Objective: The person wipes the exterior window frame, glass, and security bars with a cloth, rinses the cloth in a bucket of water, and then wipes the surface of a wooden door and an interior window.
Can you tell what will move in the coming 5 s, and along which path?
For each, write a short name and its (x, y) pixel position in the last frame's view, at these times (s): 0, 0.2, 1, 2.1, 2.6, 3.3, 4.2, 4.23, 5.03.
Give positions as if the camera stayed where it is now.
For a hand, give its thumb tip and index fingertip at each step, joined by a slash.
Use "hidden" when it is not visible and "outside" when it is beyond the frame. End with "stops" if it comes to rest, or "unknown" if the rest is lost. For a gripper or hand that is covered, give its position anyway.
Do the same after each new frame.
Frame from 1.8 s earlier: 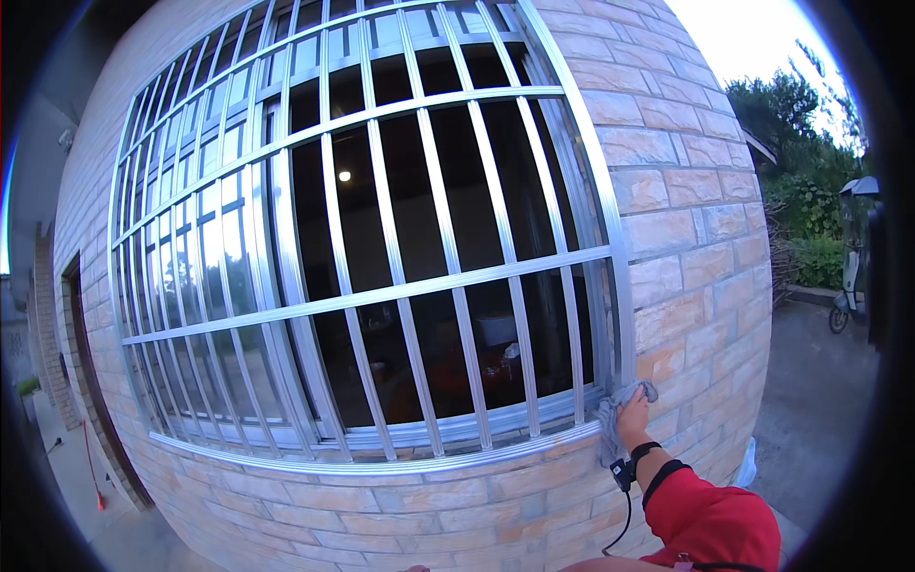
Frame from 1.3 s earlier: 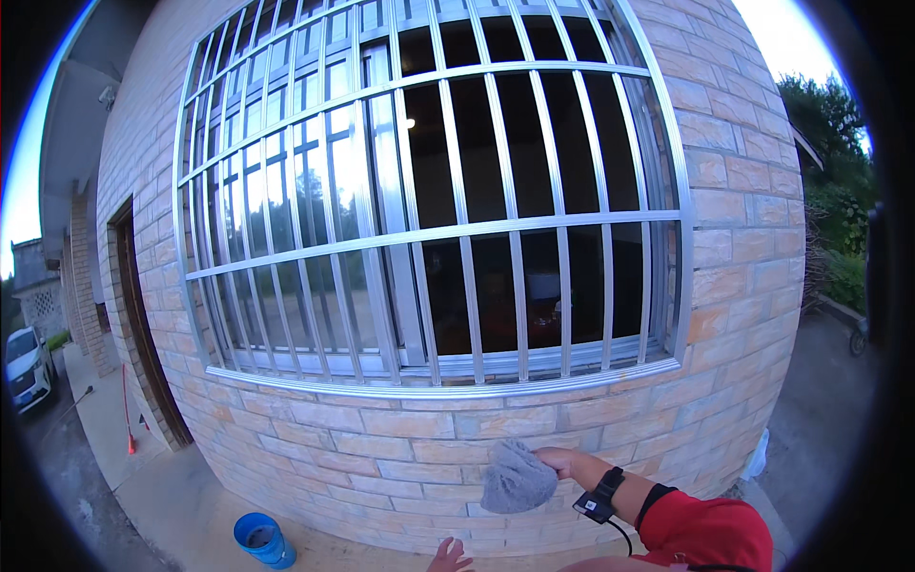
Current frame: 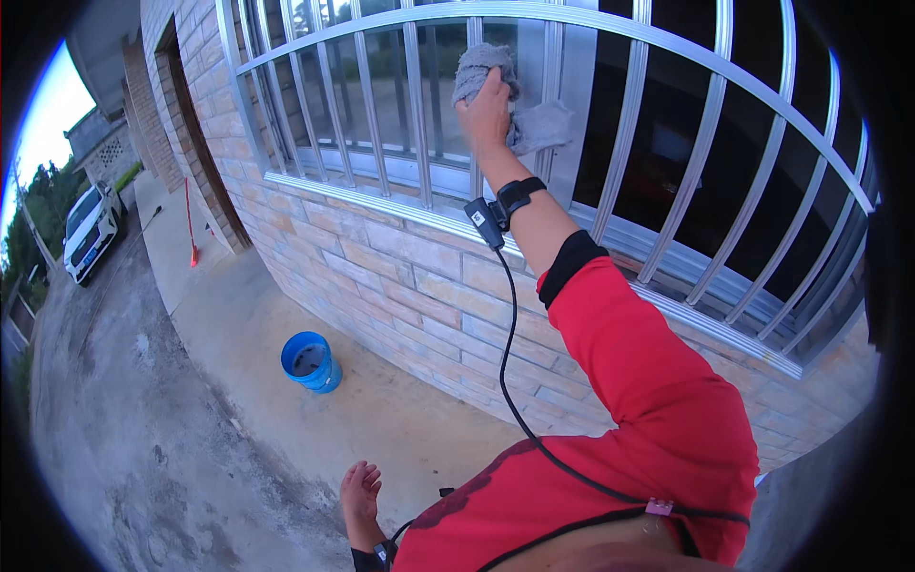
grey cleaning cloth: (500, 94) (486, 206) (454, 220) (481, 176) (497, 78) (508, 193) (497, 201) (494, 203) (483, 185)
left hand: (359, 467)/(361, 464) (345, 469)/(348, 468) (327, 351)/(332, 350) (347, 347)/(350, 350) (309, 383)/(311, 385) (313, 364)/(316, 365) (310, 372)/(314, 374) (309, 373)/(312, 374) (308, 391)/(312, 392)
right hand: (460, 103)/(489, 72) (462, 208)/(488, 179) (475, 178)/(488, 167) (490, 180)/(475, 161) (509, 84)/(512, 61) (512, 199)/(515, 191) (520, 210)/(521, 188) (516, 212)/(518, 189) (467, 180)/(474, 171)

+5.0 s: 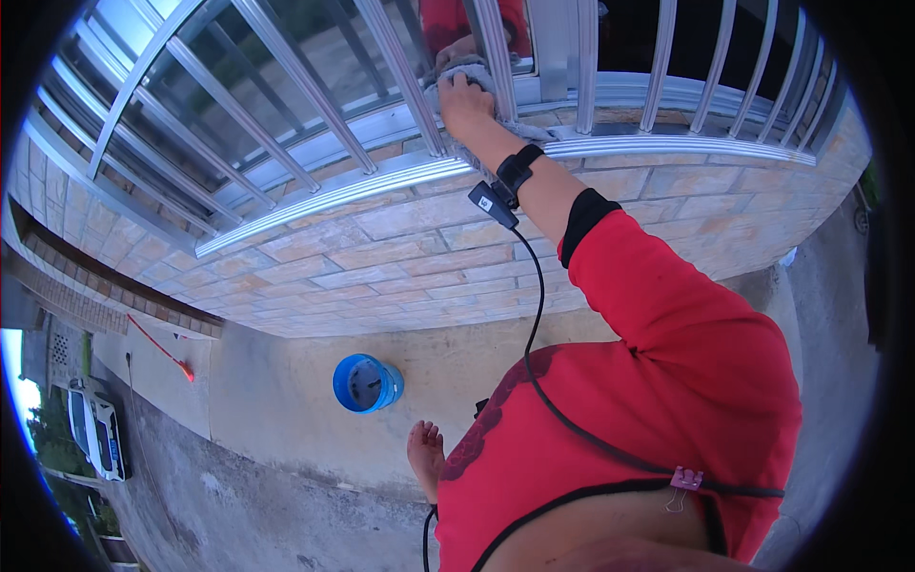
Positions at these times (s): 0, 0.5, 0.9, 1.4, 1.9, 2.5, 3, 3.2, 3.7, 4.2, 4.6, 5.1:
grey cleaning cloth: (465, 97) (458, 186) (364, 358) (363, 393) (343, 386) (373, 381) (371, 385) (372, 387) (370, 388) (360, 395) (373, 387) (351, 381)
left hand: (416, 425)/(419, 422) (403, 449)/(405, 447) (369, 408)/(374, 386) (348, 415)/(356, 408) (355, 407)/(359, 418) (367, 391)/(377, 397) (375, 394)/(381, 391) (379, 401)/(388, 399) (370, 399)/(380, 395) (373, 398)/(380, 390) (367, 401)/(382, 399) (368, 391)/(382, 381)
right hand: (447, 101)/(448, 86) (444, 180)/(436, 140) (345, 329)/(329, 329) (344, 373)/(342, 367) (378, 373)/(375, 361) (381, 384)/(384, 379) (378, 380)/(380, 374) (374, 379)/(377, 369) (375, 387)/(376, 381) (365, 402)/(366, 398) (386, 381)/(388, 375) (352, 377)/(352, 372)

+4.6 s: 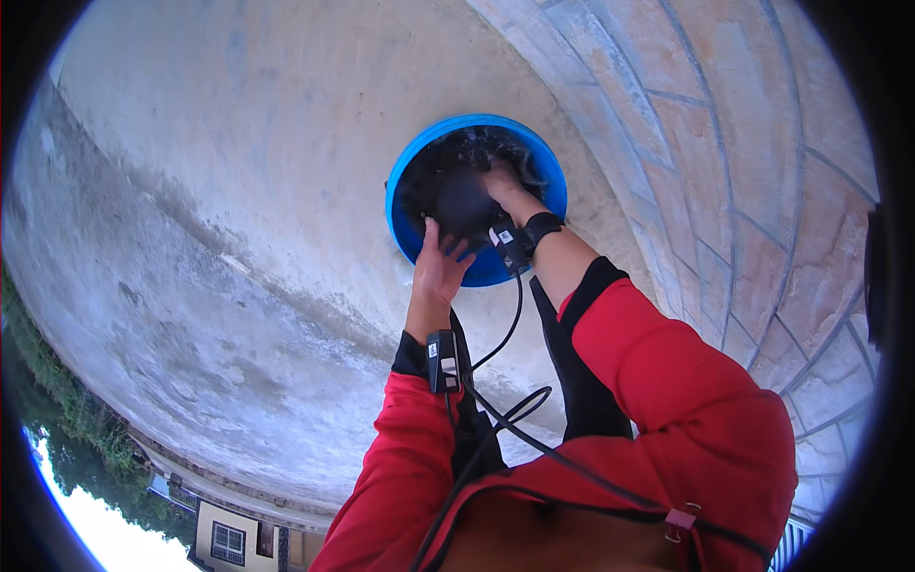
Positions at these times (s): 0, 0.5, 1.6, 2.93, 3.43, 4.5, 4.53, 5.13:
grey cleaning cloth: (465, 200) (502, 251) (490, 194) (491, 239) (457, 568) hidden hidden hidden
left hand: (425, 217)/(446, 214) (458, 218)/(501, 221) (517, 228)/(482, 224) (551, 251)/(528, 246) (426, 489)/(417, 433) unknown
right hand: (470, 172)/(476, 157) (501, 226)/(503, 199) (474, 201)/(484, 162) (498, 234)/(493, 213) (497, 461)/(469, 408) unknown

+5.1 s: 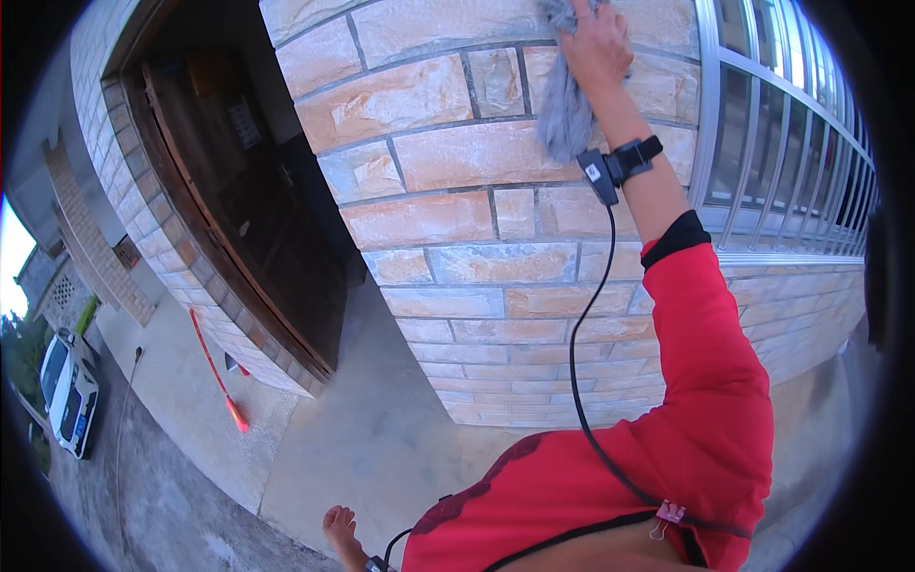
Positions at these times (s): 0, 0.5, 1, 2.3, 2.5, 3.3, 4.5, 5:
grey cleaning cloth: (568, 86) (402, 268) (612, 140) (294, 314) (305, 320) (290, 272) (299, 205) (241, 194)
left hand: (344, 510)/(340, 509) (332, 486)/(332, 484) (294, 527)/(295, 526) (304, 357)/(302, 350) (288, 336)/(298, 334) (280, 313)/(272, 308) (236, 231)/(223, 225) (231, 244)/(217, 237)
right hand: (555, 28)/(557, 14) (378, 261)/(374, 255) (562, 102)/(597, 98) (295, 285)/(285, 301) (312, 284)/(312, 296) (286, 251)/(284, 263) (290, 211)/(292, 207) (234, 196)/(234, 195)

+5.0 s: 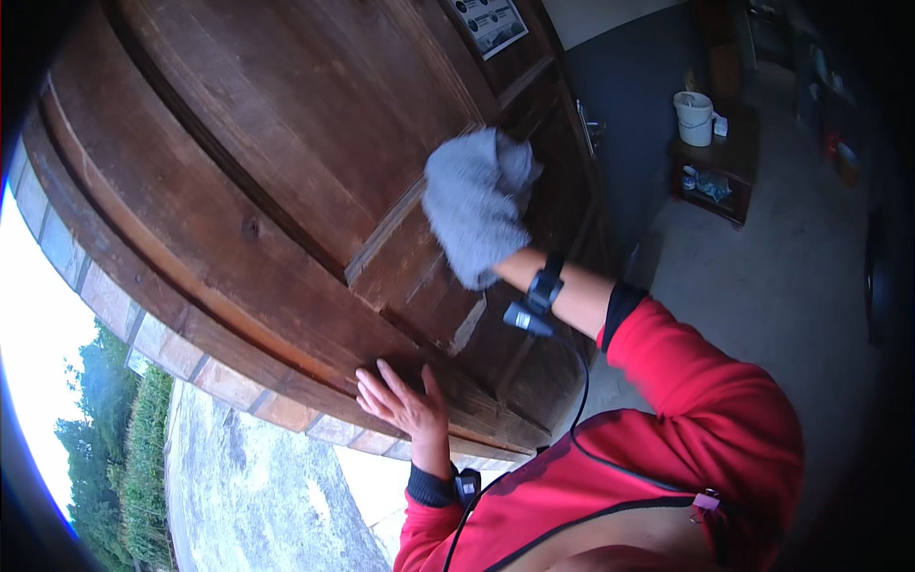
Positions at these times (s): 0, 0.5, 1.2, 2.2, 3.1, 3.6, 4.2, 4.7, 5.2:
grey cleaning cloth: (476, 200) (515, 174) (517, 151) (586, 205) (571, 312) (686, 276) (775, 298) (841, 320) hidden
left hand: (424, 367)/(379, 362) (422, 370)/(379, 367) (411, 374)/(363, 380) (404, 383)/(366, 378) (414, 371)/(365, 369) (533, 330)/(504, 311) (751, 290)/(751, 269) (833, 270)/(837, 273) unknown
right hand: (449, 203)/(452, 197) (516, 173)/(517, 171) (514, 135)/(516, 136) (565, 203)/(566, 201) (559, 301)/(559, 304) (701, 250)/(677, 246) (789, 291)/(773, 279) (852, 359)/(849, 358) unknown

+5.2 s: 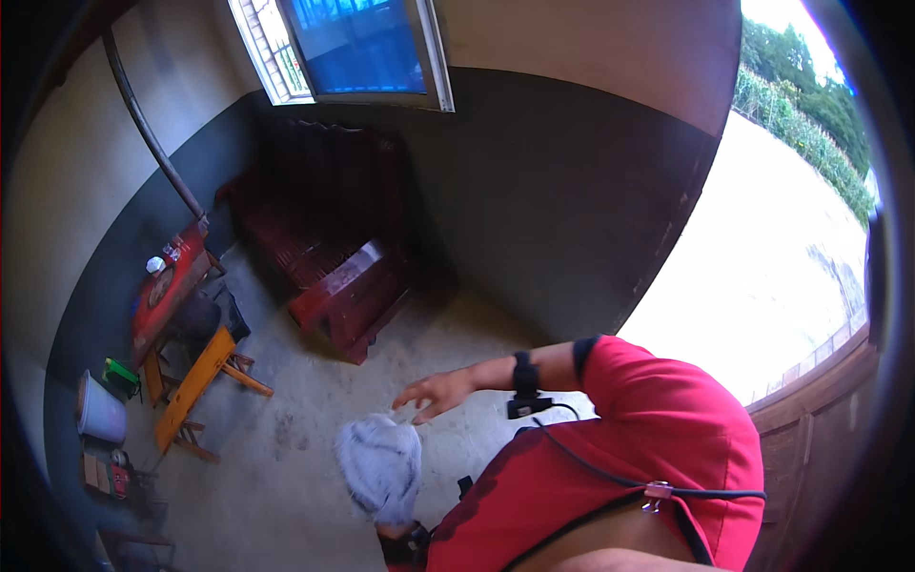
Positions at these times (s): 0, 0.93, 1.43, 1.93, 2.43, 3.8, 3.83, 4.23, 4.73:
grey cleaning cloth: (379, 465) (469, 228) (465, 183) (487, 161) (496, 170) (539, 222) (540, 224) (553, 220) (526, 183)
blue-tinted sliding window pane: (357, 43) (357, 43) (357, 43) (380, 41) (391, 41) (356, 60) (357, 60) (354, 70) (356, 77)
left hand: (383, 452)/(377, 435) (412, 276)/(419, 277) (437, 134)/(435, 115) (475, 109)/(479, 101) (450, 109)/(455, 103) (411, 124)/(410, 118) (410, 124)/(409, 118) (399, 125)/(400, 120) (389, 128)/(390, 124)
right hand: (420, 430)/(396, 413) (480, 210)/(479, 200) (480, 174)/(486, 164) (501, 166)/(506, 149) (513, 175)/(513, 156) (554, 224)/(562, 214) (556, 225)/(564, 216) (569, 220)/(580, 210) (544, 179)/(546, 160)

